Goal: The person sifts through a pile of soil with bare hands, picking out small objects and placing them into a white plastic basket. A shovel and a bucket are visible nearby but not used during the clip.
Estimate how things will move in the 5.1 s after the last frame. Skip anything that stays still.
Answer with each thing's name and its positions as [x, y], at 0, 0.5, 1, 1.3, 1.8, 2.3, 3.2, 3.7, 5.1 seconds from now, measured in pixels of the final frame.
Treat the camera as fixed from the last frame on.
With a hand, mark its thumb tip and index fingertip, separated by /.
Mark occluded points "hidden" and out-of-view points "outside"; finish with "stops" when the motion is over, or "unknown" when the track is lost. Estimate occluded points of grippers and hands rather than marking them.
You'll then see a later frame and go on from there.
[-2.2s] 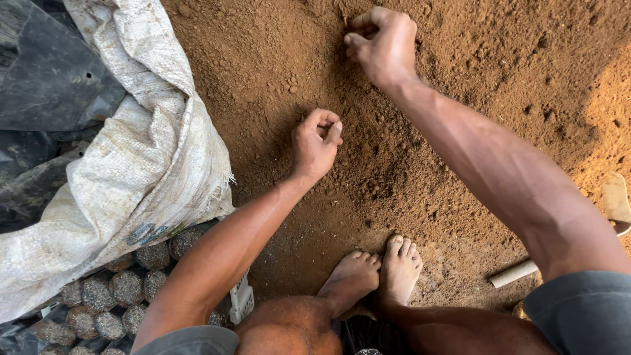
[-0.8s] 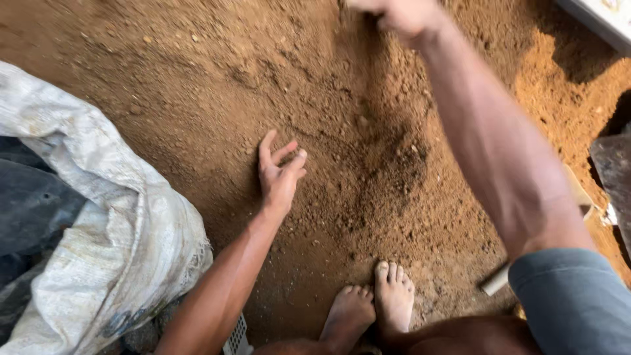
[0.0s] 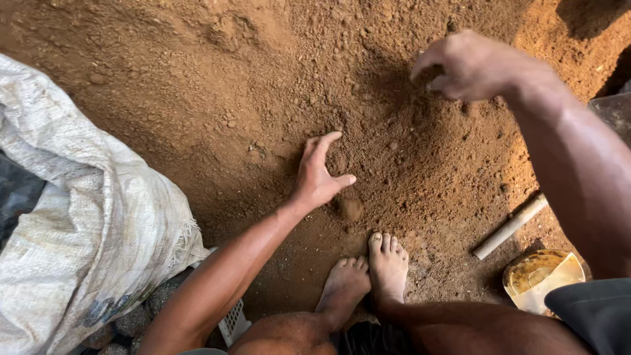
brown soil clod: [350, 208] [350, 208] [350, 208] [350, 208] [347, 233] hidden hidden hidden hidden
left hand: [354, 179]/[340, 136] [369, 143]/[371, 146] [360, 101]/[373, 89] [359, 128]/[354, 113] [325, 228]/[344, 227] [350, 189]/[348, 174] [376, 177]/[374, 183] [392, 122]/[400, 95] [403, 87]/[390, 94]
right hand: [439, 80]/[421, 76] [469, 49]/[458, 60] [428, 107]/[420, 97] [434, 108]/[418, 110] [359, 155]/[359, 141] [431, 118]/[430, 116] [588, 52]/[591, 47] [465, 92]/[455, 90] [559, 113]/[552, 106]

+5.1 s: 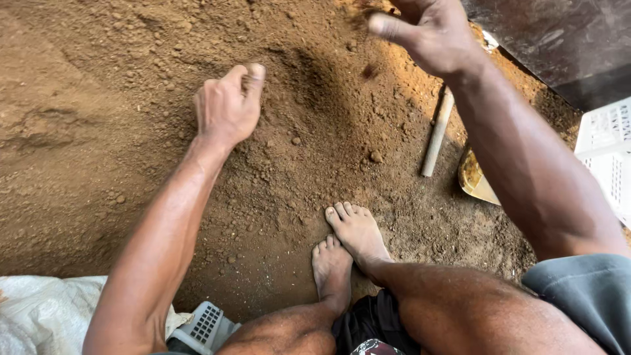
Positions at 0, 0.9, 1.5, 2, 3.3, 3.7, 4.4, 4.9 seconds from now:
left hand: [257, 79]/[253, 92] [286, 109]/[285, 88] [305, 112]/[307, 86] [318, 121]/[321, 82] [302, 122]/[295, 92] [299, 122]/[292, 95] [299, 128]/[293, 98] [300, 131]/[294, 102]
right hand: [380, 24]/[372, 21] [424, 79]/[426, 80] [417, 73]/[415, 77] [409, 68]/[409, 71] [304, 34]/[310, 42] [300, 33]/[299, 36] [347, 227]/[339, 208] outside

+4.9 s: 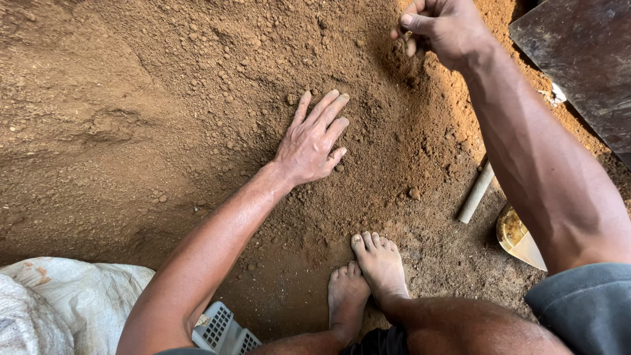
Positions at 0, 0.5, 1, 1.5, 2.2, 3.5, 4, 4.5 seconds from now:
left hand: [343, 152]/[344, 123] [340, 149]/[340, 121] [335, 156]/[336, 128] [284, 91]/[285, 90] [289, 75]/[288, 75] [231, 101]/[230, 98] [271, 83]/[271, 77] [240, 111]/[238, 108]
right hand: [405, 13]/[397, 25] [346, 25]/[343, 25] [333, 54]/[330, 54] [329, 65]/[330, 63] [355, 16]/[353, 16] [280, 55]/[279, 57] [286, 90]/[281, 89] [363, 245]/[356, 224]

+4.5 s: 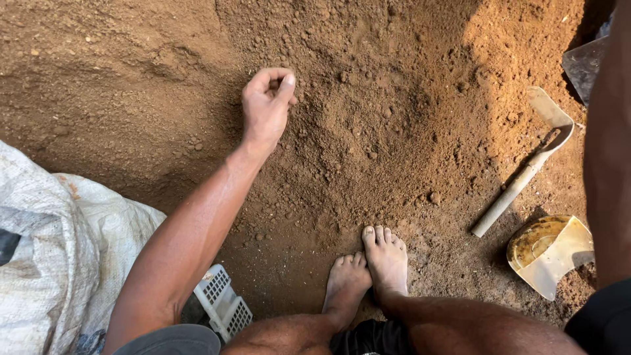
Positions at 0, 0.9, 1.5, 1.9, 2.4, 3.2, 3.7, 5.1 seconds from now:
small brown root piece: hidden hidden hidden hidden hidden [345, 183] [368, 157] hidden
left hand: [294, 79]/[293, 75] [293, 131]/[292, 128] [297, 143]/[296, 142] [297, 199]/[300, 199] [305, 200]/[306, 201] [333, 174]/[334, 170] [359, 161]/[358, 151] [378, 97]/[380, 84]
right hand: [374, 241]/[372, 220] [338, 127]/[335, 129] [340, 156]/[344, 157] [342, 196]/[340, 195] [347, 214]/[347, 213] [356, 189]/[349, 182] [384, 161]/[382, 164] [403, 145]/[441, 82]

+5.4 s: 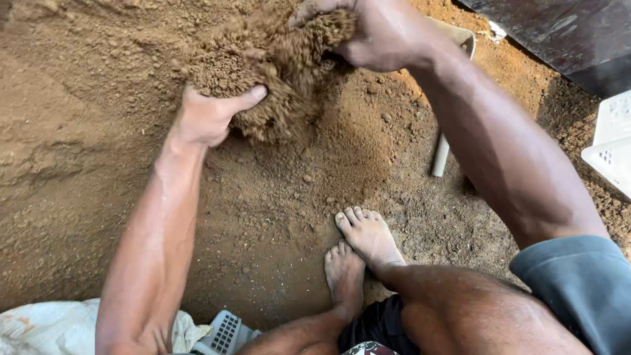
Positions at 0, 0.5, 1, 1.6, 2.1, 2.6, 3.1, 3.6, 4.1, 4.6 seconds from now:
pale dry root scrap: hidden hidden hidden [317, 165] [308, 169] [309, 180] [307, 183] [304, 183] [305, 181] [298, 148]
left hand: [262, 92]/[253, 68] [253, 116]/[257, 102] [318, 154]/[317, 129] [299, 143]/[308, 144] [310, 165]/[312, 150] [302, 175]/[312, 175] [300, 178]/[307, 173] [298, 180]/[306, 172] [301, 178]/[308, 170] [297, 148]/[298, 137]
right hand: [327, 58]/[298, 30] [376, 168]/[391, 162] [364, 157]/[364, 157] [386, 150]/[391, 146] [351, 236]/[342, 215] [350, 237]/[340, 216] stops

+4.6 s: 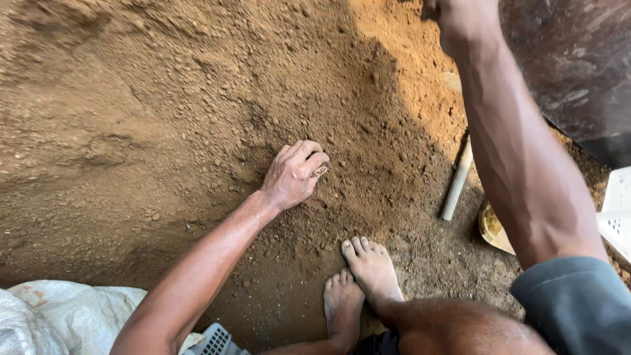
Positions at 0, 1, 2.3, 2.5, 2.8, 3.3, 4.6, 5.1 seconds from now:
left hand: [320, 171]/[323, 161] [293, 138]/[299, 120] [298, 131]/[307, 111] [313, 146]/[314, 105] [303, 157]/[306, 142] [299, 145]/[299, 148] [309, 151]/[313, 147] [307, 159]/[290, 147]
right hand: [353, 263]/[348, 242] [425, 64]/[418, 74] [329, 144]/[317, 99] [367, 112]/[339, 88] [391, 141]/[361, 140] [398, 169]/[390, 160] [380, 66]/[376, 70] [372, 60]/[371, 63]

